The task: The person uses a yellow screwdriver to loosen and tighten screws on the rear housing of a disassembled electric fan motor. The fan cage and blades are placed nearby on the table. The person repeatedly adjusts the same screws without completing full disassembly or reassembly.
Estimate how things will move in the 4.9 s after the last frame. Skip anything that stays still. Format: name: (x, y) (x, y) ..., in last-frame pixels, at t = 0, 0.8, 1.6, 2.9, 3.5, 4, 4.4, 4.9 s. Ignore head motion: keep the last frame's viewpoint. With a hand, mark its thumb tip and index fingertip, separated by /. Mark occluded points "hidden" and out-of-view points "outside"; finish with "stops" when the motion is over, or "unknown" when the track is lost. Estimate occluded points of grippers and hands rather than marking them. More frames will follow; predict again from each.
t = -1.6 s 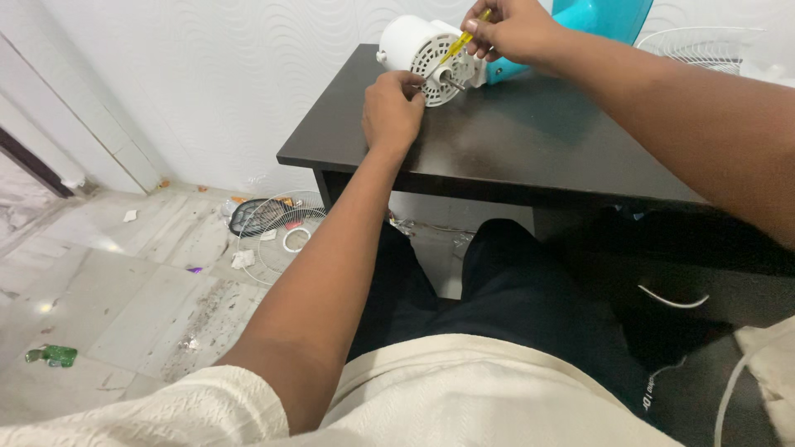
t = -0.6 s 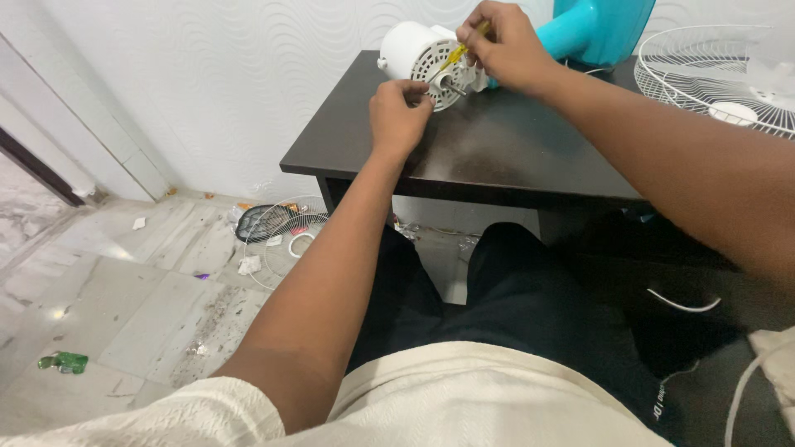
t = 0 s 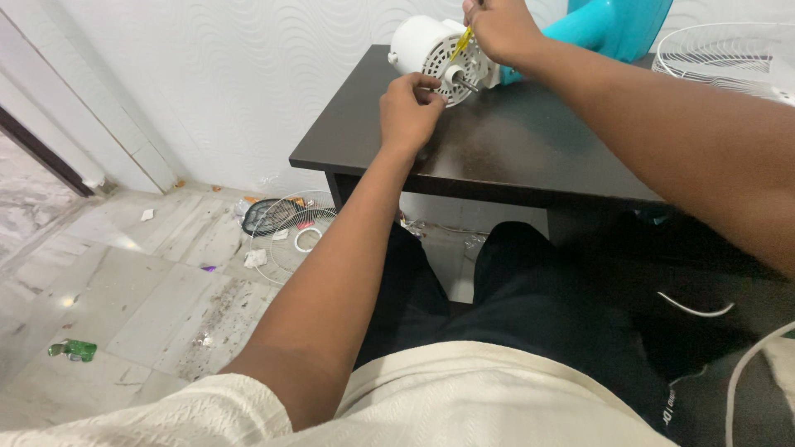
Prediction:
yellow screwdriver: (463, 41) (485, 93) (478, 95) (475, 92) (474, 91) (480, 90) (469, 98) (467, 95)
right hand: (468, 3)/(469, 19) (491, 99)/(489, 97) (487, 96)/(485, 94) (487, 100)/(482, 85) (481, 97)/(476, 82) (485, 101)/(466, 85) (464, 107)/(465, 84) (463, 101)/(453, 80)

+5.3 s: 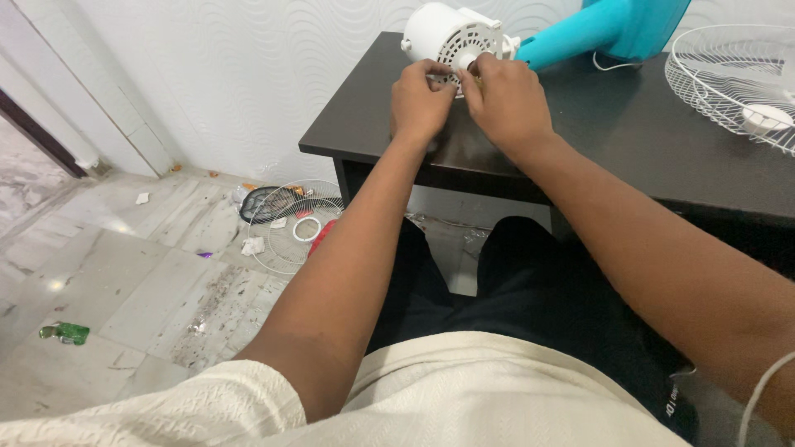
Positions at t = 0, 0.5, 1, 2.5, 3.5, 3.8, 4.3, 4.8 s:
yellow screwdriver: (478, 79) (484, 77) (485, 63) (487, 57) (483, 76) (485, 76) (478, 76) (475, 74)
right hand: (462, 77)/(477, 76) (469, 79)/(473, 69) (484, 68)/(492, 54) (482, 56)/(491, 45) (486, 73)/(486, 63) (487, 81)/(478, 67) (484, 71)/(485, 59) (477, 71)/(480, 58)

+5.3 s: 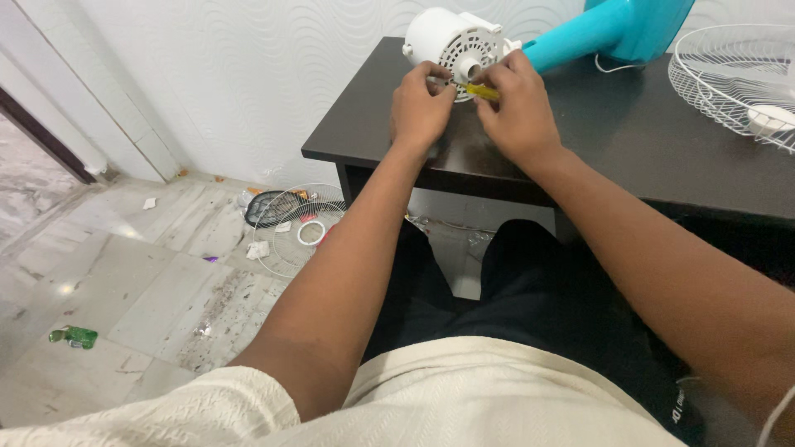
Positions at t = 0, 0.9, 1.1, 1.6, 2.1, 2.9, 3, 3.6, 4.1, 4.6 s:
yellow screwdriver: (478, 91) (471, 112) (467, 112) (462, 114) (462, 111) (477, 93) (477, 93) (480, 97) (485, 97) (484, 92)
left hand: (452, 91)/(447, 80) (457, 96)/(444, 74) (451, 78)/(449, 69) (456, 72)/(459, 68) (453, 58)/(445, 57) (449, 45)/(406, 1) (449, 45)/(407, 2) (452, 41)/outside stops
right hand: (479, 100)/(478, 81) (471, 121)/(476, 111) (471, 117)/(476, 108) (469, 119)/(475, 110) (472, 112)/(472, 106) (475, 95)/(481, 83) (474, 96)/(480, 84) (475, 96)/(480, 84) (476, 104)/(470, 87) (478, 101)/(474, 87)

